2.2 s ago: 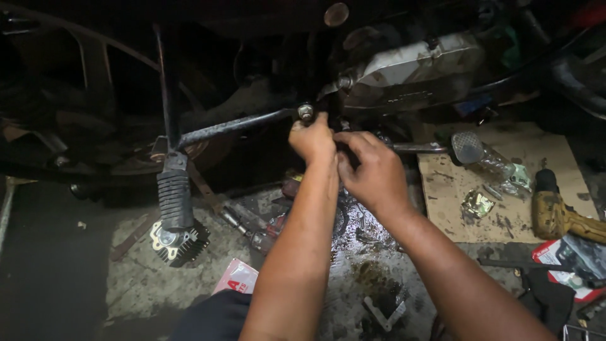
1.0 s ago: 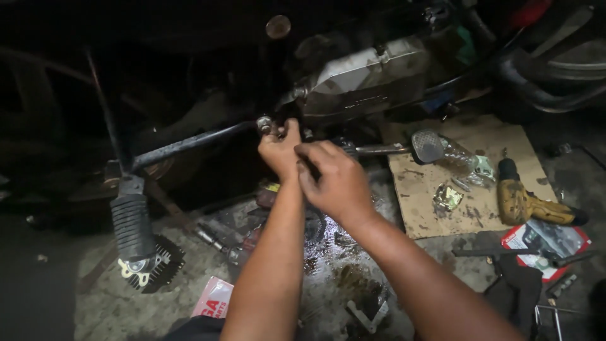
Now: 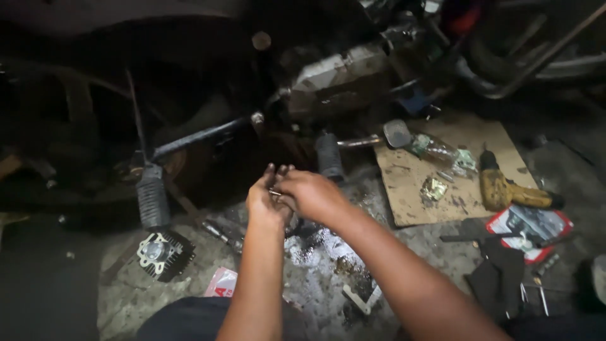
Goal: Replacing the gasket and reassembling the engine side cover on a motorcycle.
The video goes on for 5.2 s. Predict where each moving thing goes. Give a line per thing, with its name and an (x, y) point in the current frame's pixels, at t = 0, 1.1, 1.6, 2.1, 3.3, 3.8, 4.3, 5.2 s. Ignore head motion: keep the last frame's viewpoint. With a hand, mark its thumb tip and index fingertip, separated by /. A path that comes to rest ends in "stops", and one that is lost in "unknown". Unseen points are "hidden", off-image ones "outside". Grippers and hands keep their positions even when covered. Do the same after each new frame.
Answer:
silver bolt: (275, 193) (389, 121) hidden hidden hidden hidden hidden hidden
silver bolt: hidden hidden hidden hidden hidden hidden (356, 221) (293, 181)
left hand: (269, 171)/(275, 167) (356, 140)/(357, 144) (346, 136)/(345, 134) (354, 145)/(355, 143) (353, 145)/(352, 143) (360, 134)/(355, 132) (344, 198)/(345, 196) (286, 170)/(286, 169)
right hand: (282, 200)/(278, 189) (390, 125)/(397, 116) (377, 130)/(380, 123) (368, 138)/(368, 131) (370, 135)/(371, 137) (389, 135)/(387, 132) (385, 193)/(383, 189) (338, 154)/(330, 153)

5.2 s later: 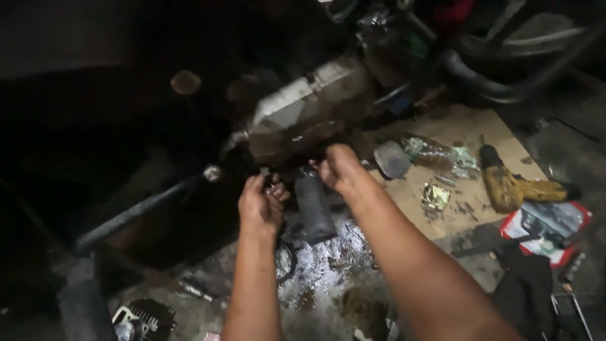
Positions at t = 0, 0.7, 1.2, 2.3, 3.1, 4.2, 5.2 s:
left hand: (262, 176)/(262, 175) (284, 168)/(279, 163) (296, 169)/(290, 165) (272, 183)/(267, 176) (269, 184)/(266, 175) (249, 173)/(247, 165) (266, 162)/(264, 169)
right hand: (325, 152)/(315, 151) (324, 139)/(314, 141) (336, 154)/(332, 155) (334, 137)/(332, 135) (326, 153)/(324, 150) (324, 133)/(325, 129) (317, 138)/(317, 131)

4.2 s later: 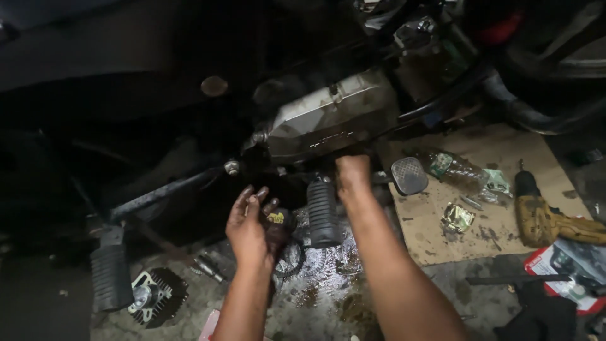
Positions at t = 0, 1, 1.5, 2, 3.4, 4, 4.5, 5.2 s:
left hand: (254, 197)/(254, 187) (277, 180)/(275, 187) (282, 180)/(277, 182) (280, 183)/(277, 180) (280, 176)/(281, 174) (280, 176)/(280, 179) (277, 176)/(278, 176) (276, 179)/(275, 177)
right hand: (336, 153)/(338, 149) (329, 160)/(329, 152) (326, 156)/(328, 150) (326, 157)/(327, 151) (325, 165)/(323, 160) (324, 162)/(321, 154) (324, 163)/(321, 155) (320, 168)/(319, 162)

